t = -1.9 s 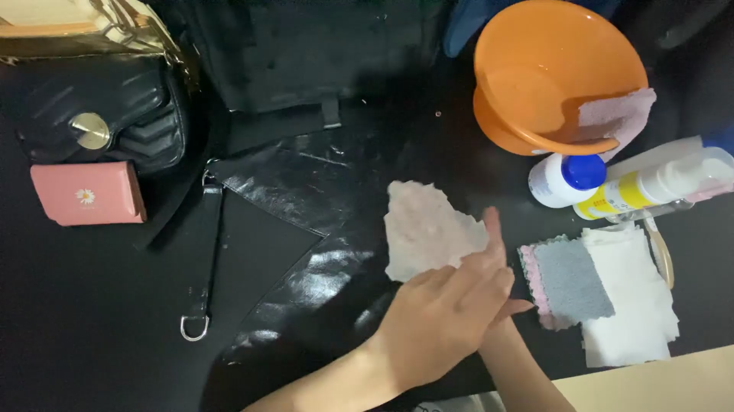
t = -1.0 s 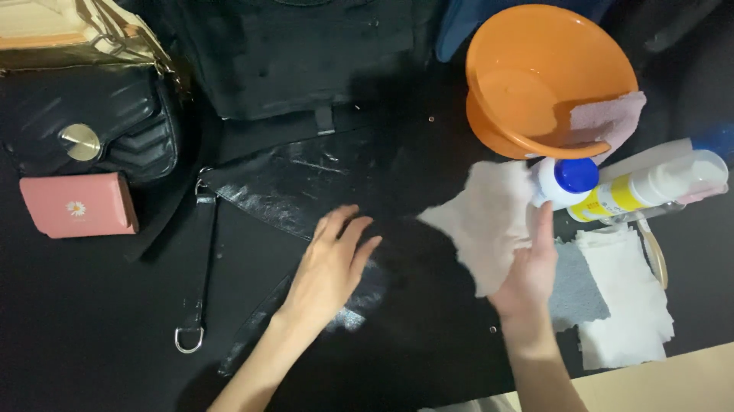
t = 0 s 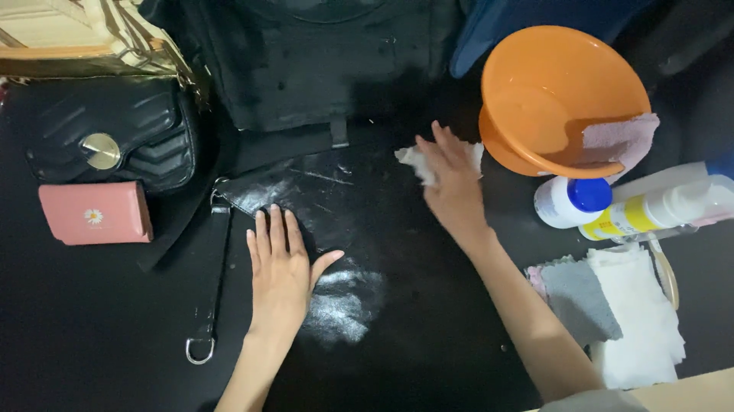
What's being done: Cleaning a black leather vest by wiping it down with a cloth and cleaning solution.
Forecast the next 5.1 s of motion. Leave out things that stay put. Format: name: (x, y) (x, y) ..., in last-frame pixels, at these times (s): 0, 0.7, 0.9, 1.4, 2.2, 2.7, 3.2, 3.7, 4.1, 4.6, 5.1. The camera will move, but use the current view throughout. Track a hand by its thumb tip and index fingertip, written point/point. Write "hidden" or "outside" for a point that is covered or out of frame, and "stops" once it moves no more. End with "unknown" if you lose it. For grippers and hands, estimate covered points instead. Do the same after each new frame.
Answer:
white cleaning wipe: (438, 161) (466, 142) (452, 157) (448, 161) (455, 154) (403, 177) (425, 200) (384, 231) (396, 223) (425, 212) (450, 160)
black leather vest: (396, 254) (396, 254) (396, 254) (396, 254) (404, 266) stops
left hand: (342, 250)/(290, 213) (367, 274)/(349, 225) (364, 282)/(353, 229) (363, 281)/(352, 230) (301, 194)/(289, 182) (312, 223)/(298, 213) (390, 243)/(370, 189) (370, 201)/(378, 182) (393, 238)/(388, 213) (398, 255)/(406, 244) (275, 211)/(241, 184)
right hand: (434, 178)/(419, 138) (437, 162)/(448, 120) (419, 164)/(432, 133) (413, 162)/(423, 130) (444, 158)/(443, 133) (385, 195)/(377, 166) (433, 167)/(423, 172) (399, 223)/(388, 216) (398, 224)/(394, 225) (419, 207)/(420, 191) (461, 161)/(460, 151)

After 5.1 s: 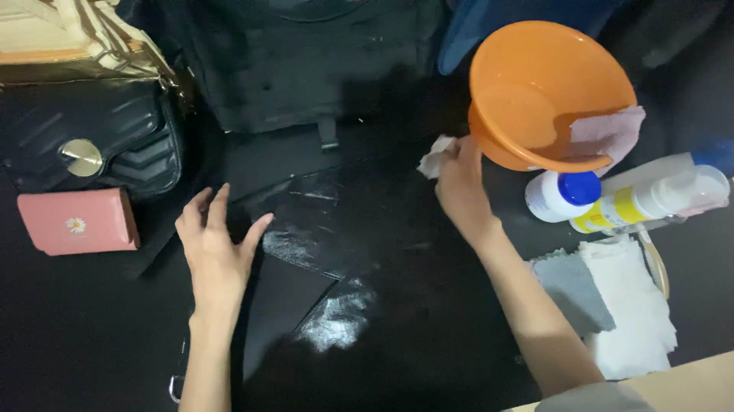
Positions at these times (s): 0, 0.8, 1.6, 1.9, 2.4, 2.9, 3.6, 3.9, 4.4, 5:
white cleaning wipe: (439, 158) (336, 185) (327, 192) (258, 219) (247, 224) (244, 230) (257, 230) (290, 206) (354, 193) (401, 181)
black leather vest: (395, 268) (393, 265) (382, 265) (379, 270) (378, 271) (378, 272) (376, 273) (377, 274) (385, 268) (388, 265)
left hand: (263, 215)/(228, 189) (243, 232)/(211, 207) (234, 232)/(205, 210) (221, 227)/(216, 208) (219, 226)/(214, 207) (214, 226)/(211, 204) (214, 226)/(213, 206) (215, 225)/(214, 206) (221, 225)/(213, 207) (221, 218)/(213, 203)
right hand: (451, 159)/(450, 149) (341, 194)/(340, 186) (334, 202)/(334, 204) (270, 227)/(268, 226) (271, 236)/(266, 240) (275, 234)/(266, 235) (269, 242)/(267, 234) (303, 210)/(307, 214) (364, 200)/(368, 204) (406, 194)/(408, 196)

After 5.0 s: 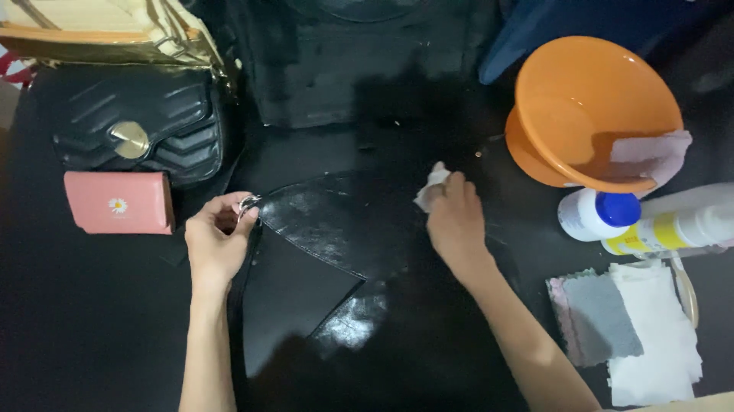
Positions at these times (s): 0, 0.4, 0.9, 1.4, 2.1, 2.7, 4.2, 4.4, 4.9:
white cleaning wipe: (432, 188) (399, 195) (433, 181) (439, 187) (294, 224) (291, 229) (297, 230) (353, 205) (330, 217)
left hand: (254, 210)/(247, 195) (257, 194)/(249, 178) stops
right hand: (437, 201)/(438, 203) (406, 207)/(408, 209) (438, 192)/(439, 197) (445, 209)/(442, 201) (314, 229)/(307, 228) (310, 239)/(304, 236) (306, 242)/(305, 236) (366, 215)/(370, 216) (345, 227)/(348, 230)

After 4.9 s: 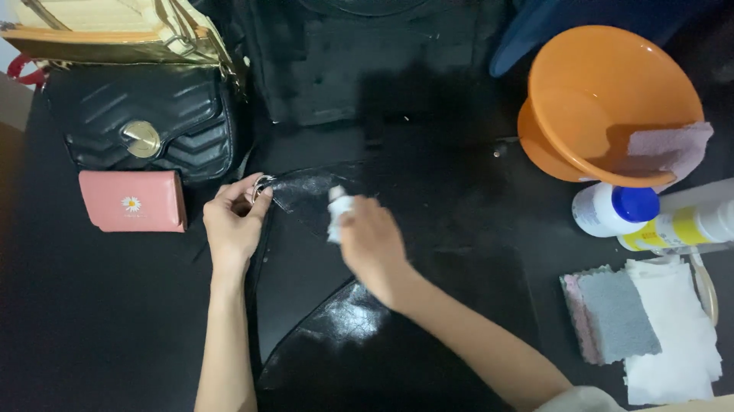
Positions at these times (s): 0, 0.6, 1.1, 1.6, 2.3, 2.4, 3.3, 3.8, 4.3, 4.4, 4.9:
white cleaning wipe: (339, 213) (337, 208) (446, 188) (498, 176) (491, 180) (463, 191) (464, 199) (498, 186) (472, 203) (449, 223) (472, 172)
right hand: (355, 223)/(357, 226) (344, 222)/(348, 220) (451, 197)/(454, 207) (506, 198)/(507, 199) (495, 198)/(496, 201) (465, 202)/(468, 208) (473, 214)/(473, 218) (504, 213)/(510, 210) (476, 218)/(478, 225) (457, 232)/(460, 242) (455, 185)/(471, 200)

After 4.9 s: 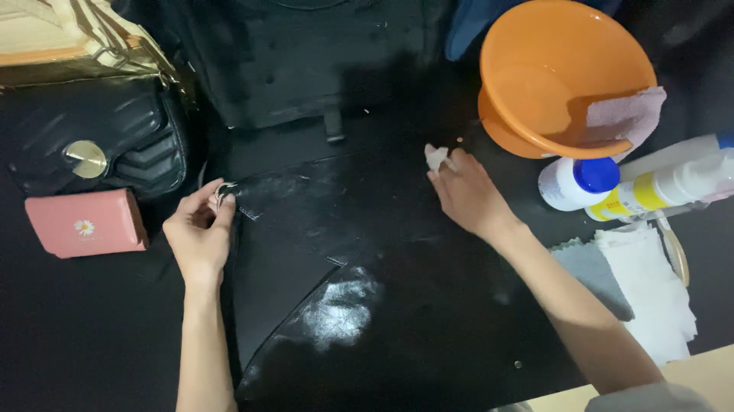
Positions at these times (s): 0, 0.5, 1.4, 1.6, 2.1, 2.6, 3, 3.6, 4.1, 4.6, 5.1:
white cleaning wipe: (437, 158) (444, 133) (431, 199) (477, 165) (474, 165) (484, 154) (450, 176) (422, 191) (429, 180) (414, 181) (410, 178)
black leather vest: (398, 254) (410, 247) stops
left hand: (233, 198)/(220, 179) (246, 198)/(236, 181) (247, 188)/(236, 171) stops
right hand: (421, 173)/(439, 186) (434, 148)/(449, 156) (425, 217)/(443, 226) (467, 179)/(478, 195) (462, 178)/(476, 192) (473, 167)/(482, 181) (446, 194)/(457, 191) (415, 211)/(428, 215) (421, 197)/(434, 208) (410, 201)/(426, 207) (405, 196)/(421, 208)

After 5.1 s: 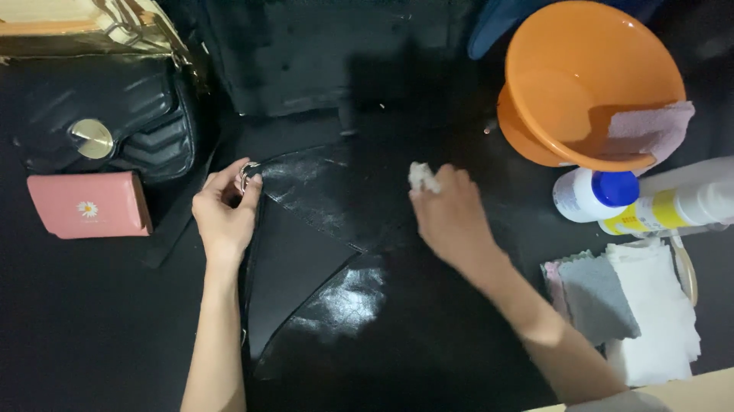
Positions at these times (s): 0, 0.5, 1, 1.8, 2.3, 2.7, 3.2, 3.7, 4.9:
white cleaning wipe: (422, 177) (404, 165) (390, 170) (347, 224) (287, 191) (321, 228) (397, 233) (393, 243) (279, 188)
right hand: (415, 196)/(431, 209) (397, 185)/(410, 198) (391, 188)/(415, 199) (357, 241)/(381, 241) (288, 207)/(302, 202) (328, 246)/(344, 245) (396, 211)/(398, 229) (397, 229)/(402, 263) (280, 209)/(290, 202)

